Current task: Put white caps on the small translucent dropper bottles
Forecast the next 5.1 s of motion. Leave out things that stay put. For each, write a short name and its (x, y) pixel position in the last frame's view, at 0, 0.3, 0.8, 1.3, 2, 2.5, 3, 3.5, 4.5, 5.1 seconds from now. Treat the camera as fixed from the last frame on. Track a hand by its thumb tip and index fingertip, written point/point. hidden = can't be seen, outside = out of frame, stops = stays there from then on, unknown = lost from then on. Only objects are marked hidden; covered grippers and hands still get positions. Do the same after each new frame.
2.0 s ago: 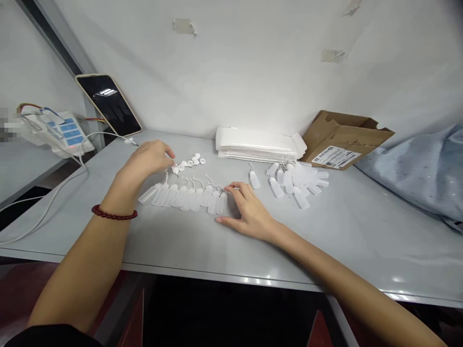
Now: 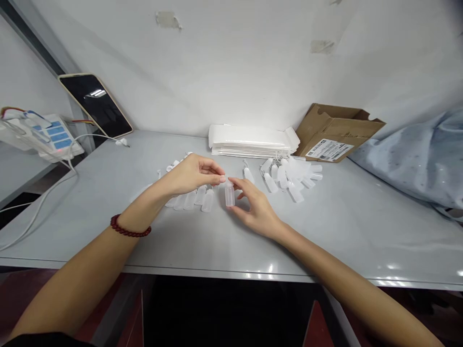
white bottle cap: (225, 179) (228, 181) (226, 183) (226, 185) (227, 187) (229, 183) (229, 181) (229, 183) (231, 187) (231, 190)
left hand: (228, 180)/(225, 179) (231, 179)/(230, 181) (232, 184)/(228, 186) (228, 189)/(224, 192) (233, 190)/(228, 188) (234, 186)/(230, 185) (236, 183)/(230, 181) (237, 187)/(232, 187) (238, 182)/(228, 189) (232, 190)/(235, 188)
right hand: (231, 205)/(225, 179) (231, 205)/(225, 176) (232, 205)/(222, 186) (233, 209)/(227, 196) (235, 207)/(225, 188) (238, 207)/(230, 187) (233, 205)/(234, 188) (236, 199)/(236, 191) (233, 201)/(234, 194) (239, 199)/(232, 198)

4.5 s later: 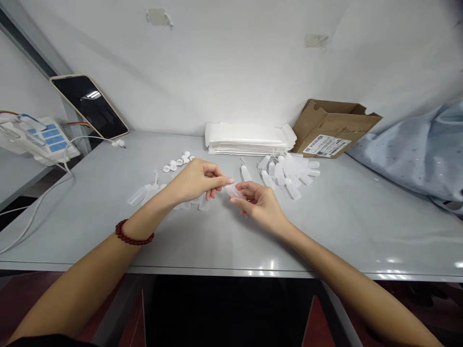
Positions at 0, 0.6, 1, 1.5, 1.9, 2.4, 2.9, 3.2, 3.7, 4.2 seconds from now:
small translucent dropper bottle: (233, 191) (234, 192) (233, 191) (234, 190) (236, 188) (235, 192) (236, 190) (238, 186) (258, 168) (263, 164)
white bottle cap: (228, 185) (227, 188) (228, 186) (229, 185) (230, 184) (229, 185) (227, 186) (230, 179) (256, 162) hidden
left hand: (234, 181)/(224, 188) (228, 188)/(232, 186) (229, 182)/(218, 192) (232, 180)/(218, 190) (233, 180)/(214, 192) (234, 186)/(218, 200) (233, 186)/(227, 195) (233, 181)/(232, 185) (193, 155)/(193, 159) (186, 162)/(187, 156)
right hand: (230, 199)/(231, 193) (235, 197)/(229, 196) (230, 199)/(232, 193) (231, 196)/(233, 191) (235, 195)/(235, 189) (236, 197)/(235, 192) (235, 194)/(233, 187) (233, 195)/(239, 184) (258, 170)/(260, 175) (265, 170)/(269, 174)

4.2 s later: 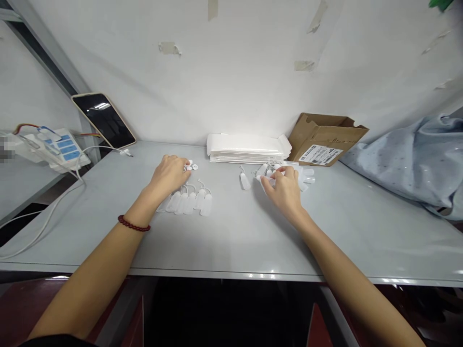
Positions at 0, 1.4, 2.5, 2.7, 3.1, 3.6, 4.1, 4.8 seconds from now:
small translucent dropper bottle: (206, 205) (217, 193) (224, 189) (224, 189) (223, 191) (220, 196) (221, 188) (225, 185)
white bottle cap: hidden (215, 171) (223, 177) (224, 176) (223, 181) (216, 187) (217, 182) (217, 180)
left hand: (189, 170)/(190, 164) (217, 172)/(216, 174) (228, 176)/(227, 175) (228, 175)/(228, 175) (225, 180)/(225, 180) (220, 187)/(219, 186) (221, 183)/(220, 184) (224, 176)/(219, 180)
right hand: (263, 177)/(267, 181) (216, 205)/(222, 185) (225, 199)/(223, 176) (226, 198)/(223, 175) (230, 200)/(221, 179) (233, 202)/(218, 190) (232, 197)/(222, 185) (227, 193)/(222, 191)

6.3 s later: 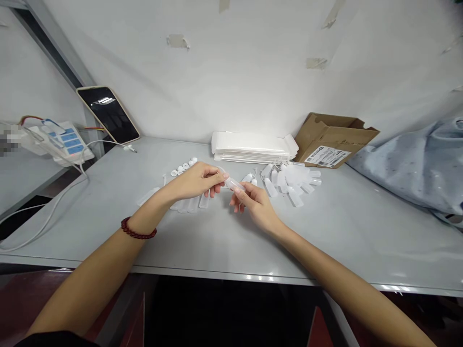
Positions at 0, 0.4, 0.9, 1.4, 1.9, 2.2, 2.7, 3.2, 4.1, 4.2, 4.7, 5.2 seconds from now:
small translucent dropper bottle: (234, 186) (234, 188) (230, 191) (236, 197) (236, 193) (238, 194) (262, 178) hidden hidden hidden hidden hidden
white bottle cap: (227, 180) (228, 182) (229, 184) (230, 186) (233, 187) (233, 189) (261, 169) hidden hidden hidden hidden hidden
thin white dropper nozzle: hidden hidden hidden hidden hidden hidden (226, 186) (226, 186) (230, 175) (230, 174) (233, 168) (232, 167)
left hand: (230, 179)/(220, 191) (232, 179)/(219, 193) (230, 180)/(215, 191) (235, 182)/(219, 197) (235, 184)/(222, 197) (236, 185)/(225, 199) (214, 175)/(213, 179) (208, 208)/(212, 189) (233, 182)/(224, 189) (231, 184)/(223, 191) (237, 178)/(238, 181) (235, 179)/(238, 181)
right hand: (234, 188)/(231, 195) (238, 185)/(235, 201) (228, 197)/(239, 209) (238, 195)/(235, 213) (231, 194)/(238, 206) (235, 191)/(235, 207) (261, 175)/(265, 182) (247, 183)/(248, 175) (248, 178)/(246, 178) (245, 180)/(244, 180) (242, 186)/(240, 180) (242, 187)/(239, 175)

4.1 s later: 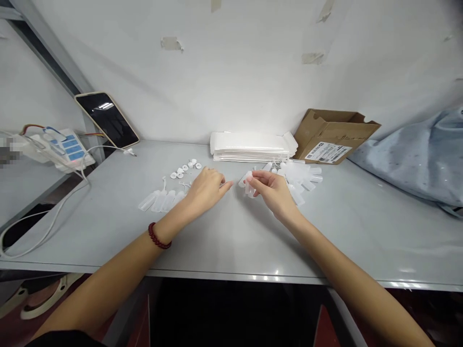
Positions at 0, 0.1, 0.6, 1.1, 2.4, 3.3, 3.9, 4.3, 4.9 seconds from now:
small translucent dropper bottle: (250, 187) (250, 187) (246, 184) (245, 184) (245, 184) (227, 188) (237, 192) (239, 192) (241, 192)
thin white dropper nozzle: (230, 175) (230, 174) (232, 168) (232, 167) (235, 174) (217, 186) hidden hidden hidden
white bottle cap: hidden hidden hidden hidden hidden (221, 174) (231, 189) (234, 189) (237, 189)
left hand: (233, 182)/(225, 189) (232, 184)/(224, 191) (237, 178)/(238, 180) (234, 179)/(239, 181) (184, 153)/(186, 155) (222, 178)/(219, 176) (233, 194)/(228, 194) (238, 192)/(233, 194) (239, 187)/(240, 190)
right hand: (247, 177)/(246, 178) (245, 180)/(245, 180) (242, 185)/(240, 180) (242, 186)/(239, 175) (245, 185)/(240, 179) (237, 195)/(231, 190) (240, 191)/(233, 191) (241, 189)/(236, 190) (240, 184)/(238, 193)

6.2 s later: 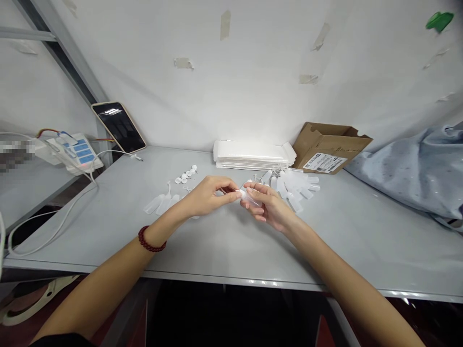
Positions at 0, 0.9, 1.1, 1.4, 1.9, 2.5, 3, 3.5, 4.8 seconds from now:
small translucent dropper bottle: (249, 198) (249, 192) (248, 194) (250, 197) (251, 200) (250, 204) (250, 197) (261, 190) hidden
white bottle cap: (240, 194) (243, 190) (243, 193) (245, 196) (247, 199) (246, 202) (244, 195) (260, 183) hidden
small translucent dropper bottle: (197, 208) (197, 208) (197, 208) (197, 208) (197, 208) (197, 208) (197, 208) (197, 208) (220, 196)
left hand: (242, 194)/(243, 198) (243, 187)/(235, 203) (243, 189)/(236, 206) (245, 198)/(243, 207) (248, 199)/(238, 212) (247, 205)/(240, 215) (237, 189)/(236, 190) (194, 171)/(190, 171) (215, 175)/(210, 182)
right hand: (246, 188)/(247, 189) (247, 195)/(252, 189) (248, 197)/(252, 191) (254, 188)/(253, 188) (252, 187)/(248, 189) (245, 192)/(246, 200) (247, 184)/(250, 193) (267, 183)/(262, 178) (218, 206)/(218, 186)

